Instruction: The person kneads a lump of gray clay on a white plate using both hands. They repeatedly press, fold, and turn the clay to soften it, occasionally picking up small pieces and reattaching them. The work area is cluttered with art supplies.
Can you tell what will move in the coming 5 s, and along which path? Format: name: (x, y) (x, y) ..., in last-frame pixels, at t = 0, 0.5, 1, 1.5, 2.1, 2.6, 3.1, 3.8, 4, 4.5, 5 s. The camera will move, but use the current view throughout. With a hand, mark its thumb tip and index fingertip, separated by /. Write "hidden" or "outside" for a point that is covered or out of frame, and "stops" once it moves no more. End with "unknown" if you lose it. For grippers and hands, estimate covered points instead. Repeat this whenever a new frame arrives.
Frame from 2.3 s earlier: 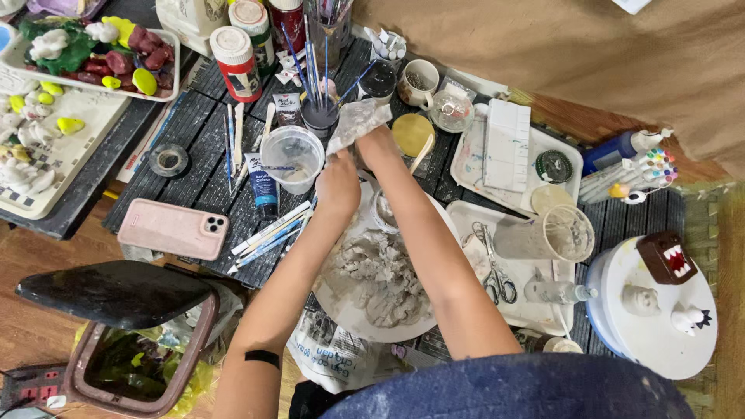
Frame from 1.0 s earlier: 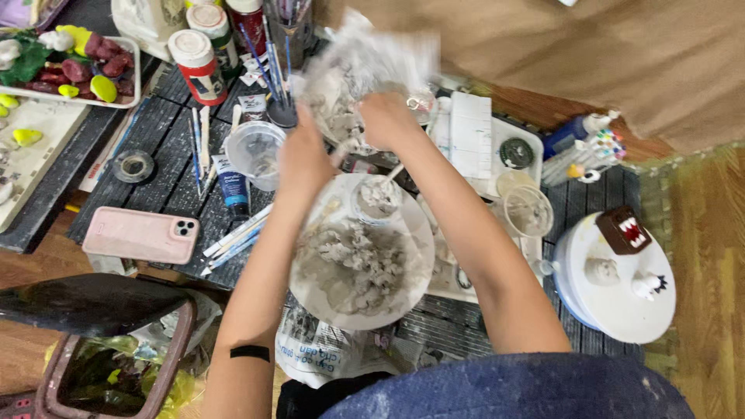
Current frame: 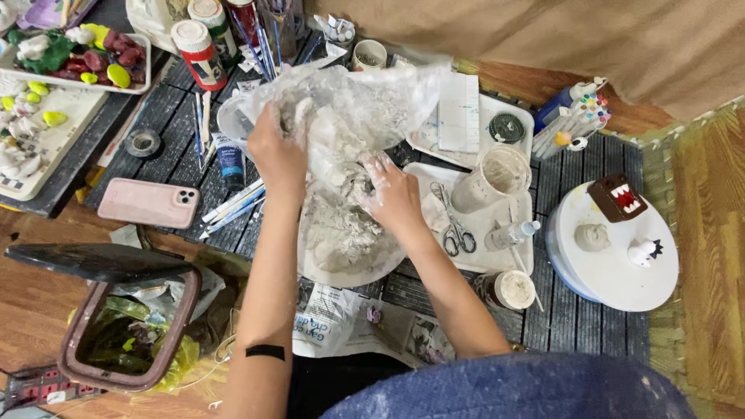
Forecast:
clear plastic clay bag: (349, 116) (362, 121) (357, 118) (318, 49) (341, 87) stops
lump of gray clay: (345, 227) (345, 227) (349, 233) (361, 237) (363, 231) (351, 228) (345, 223) (343, 223) (341, 222) (347, 221) (349, 236)
left hand: (305, 113)/(288, 102) (316, 121)/(300, 100) (306, 104)/(300, 80) (252, 14)/(244, 18) (327, 129)/(308, 93) (362, 221)/(348, 203) (328, 212)/(314, 200) (306, 191)/(333, 185) (303, 193)/(333, 182) (285, 196)/(312, 196) (301, 228)/(290, 211)
right hand: (360, 195)/(367, 158) (366, 214)/(372, 189) (367, 235)/(374, 215) (379, 246)/(396, 222) (378, 243)/(389, 211) (352, 240)/(370, 200) (351, 231)/(363, 206) (376, 212)/(372, 207) (379, 209)/(366, 201) (418, 198)/(406, 191) (414, 220)/(413, 211)

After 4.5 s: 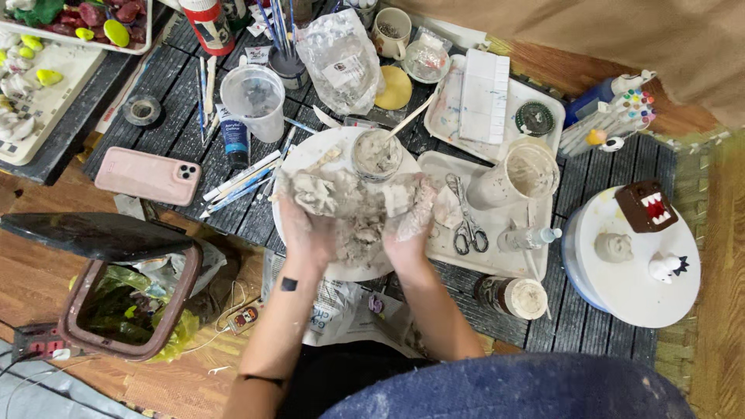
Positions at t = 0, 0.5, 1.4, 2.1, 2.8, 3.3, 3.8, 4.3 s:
lump of gray clay: (349, 207) (350, 224) (368, 228) (328, 218) (355, 218) (359, 225) stops
left hand: (281, 180)/(310, 180) (298, 216)/(286, 196) (380, 242)/(359, 206) (305, 224)/(284, 190) (358, 213)/(352, 197) (337, 214)/(347, 202) (339, 222)/(336, 196) (349, 238)/(334, 205)
right hand: (428, 185)/(416, 176) (422, 208)/(422, 198) (387, 218)/(388, 206) (382, 213)/(373, 192) (373, 208)/(368, 201) (377, 211)/(370, 206) (434, 198)/(428, 187) (392, 212)/(394, 196)

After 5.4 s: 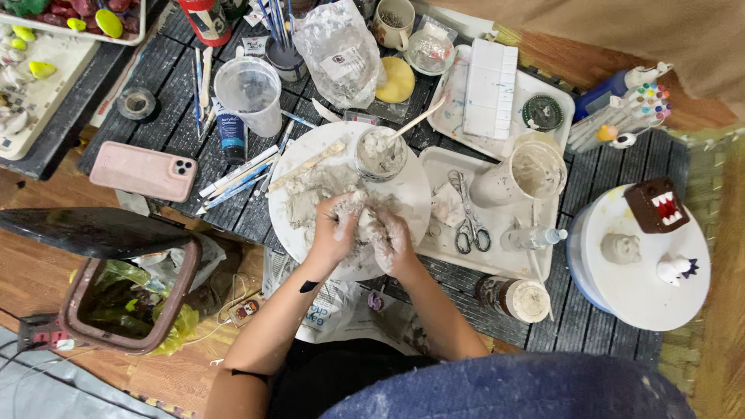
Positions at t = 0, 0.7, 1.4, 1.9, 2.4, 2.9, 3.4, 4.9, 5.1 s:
lump of gray clay: (363, 220) (355, 221) (366, 222) (359, 216) (353, 221) (360, 218) (347, 211) (394, 229) (404, 239)
round white turntable plate: (349, 201) (349, 201) (349, 201) (349, 201) (349, 201) (349, 201) (349, 201) (388, 243) (389, 272)
left hand: (357, 209)/(365, 204) (344, 247)/(336, 199) (379, 240)/(363, 206) (338, 214)/(321, 199) (337, 228)/(327, 202) (358, 232)/(359, 202) (327, 209)/(318, 181) (381, 265)/(369, 242) (396, 274)/(386, 239)
right hand: (372, 228)/(370, 212) (374, 231)/(379, 199) (389, 212)/(378, 205) (402, 208)/(389, 194) (384, 222)/(379, 212) (373, 236)/(369, 209) (386, 220)/(394, 195) (433, 193)/(437, 183) (435, 228)/(437, 195)

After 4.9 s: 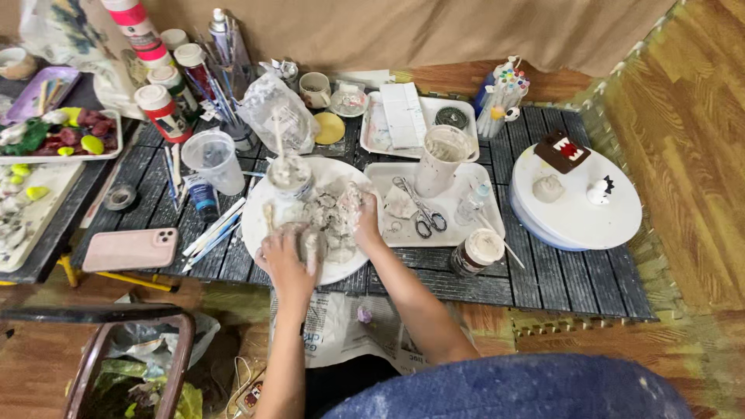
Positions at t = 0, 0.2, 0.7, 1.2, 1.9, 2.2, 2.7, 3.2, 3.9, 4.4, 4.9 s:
lump of gray clay: (326, 227) (329, 221) (334, 235) (326, 238) (336, 233) (329, 225) (334, 232) (327, 224) (307, 228) (312, 229) (281, 252)
round white turntable plate: (311, 221) (303, 224) (295, 235) (308, 241) (308, 241) (308, 241) (308, 241) (308, 241) (308, 241) (295, 228) (296, 231)
left hand: (314, 245)/(297, 229) (327, 247)/(309, 220) (338, 247)/(315, 225) (320, 238)/(313, 227) (331, 231)/(324, 211) (328, 235)/(324, 223) (322, 232)/(315, 214) (327, 254)/(312, 222) (334, 270)/(311, 235) (334, 274)/(300, 241) (264, 263)/(259, 248)
right hand: (355, 197)/(356, 190) (353, 208)/(348, 185) (340, 239)/(327, 218) (325, 235)/(323, 221) (329, 197)/(328, 191) (326, 205)/(323, 212) (336, 222)/(336, 200) (338, 213)/(332, 188) (300, 200)/(301, 191) (307, 198)/(312, 178) (301, 250)/(301, 205)

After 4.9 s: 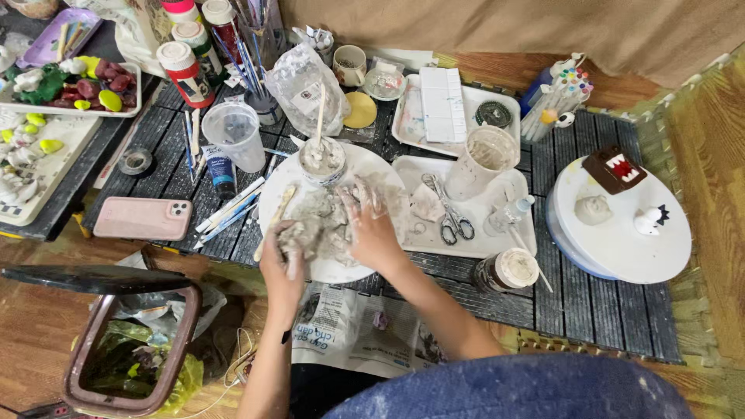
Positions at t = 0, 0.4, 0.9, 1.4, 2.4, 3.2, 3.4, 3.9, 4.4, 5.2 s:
lump of gray clay: (312, 232) (300, 229) (291, 230) (280, 236) (286, 233) (292, 226) (305, 231) (334, 228) (348, 219) (343, 215)
left hand: (293, 240)/(291, 223) (277, 240)/(278, 221) (276, 238)/(271, 222) (269, 244)/(261, 228) (277, 243)/(270, 230) (281, 232)/(274, 218) (301, 243)/(282, 220) (330, 236)/(315, 210) (342, 227)/(330, 206) (318, 211)/(297, 196)
right hand: (332, 233)/(340, 187) (329, 209)/(339, 188) (345, 222)/(343, 187) (320, 242)/(316, 205) (326, 223)/(344, 183) (348, 200)/(351, 198) (351, 221)/(348, 190) (353, 223)/(356, 208) (355, 238)/(363, 200) (356, 207)/(356, 190)

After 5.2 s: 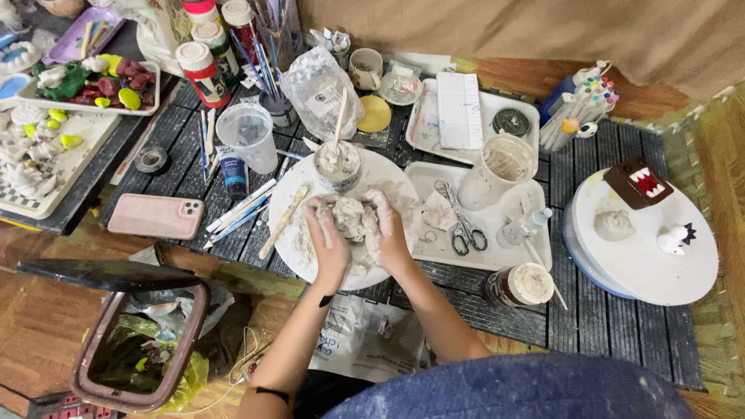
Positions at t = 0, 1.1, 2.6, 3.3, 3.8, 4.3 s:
lump of gray clay: (352, 219) (369, 220) (368, 224) (335, 229) (324, 231) (322, 234)
left hand: (327, 214)/(307, 198) (350, 236)/(336, 198) (355, 239)/(364, 211) (325, 228)/(305, 185) (300, 237)/(291, 203) (326, 252)/(285, 210)
right hand: (365, 211)/(366, 194) (422, 220)/(425, 204) (419, 179)/(427, 163) (350, 234)/(338, 205) (340, 235)/(338, 195) (330, 231)/(302, 210)

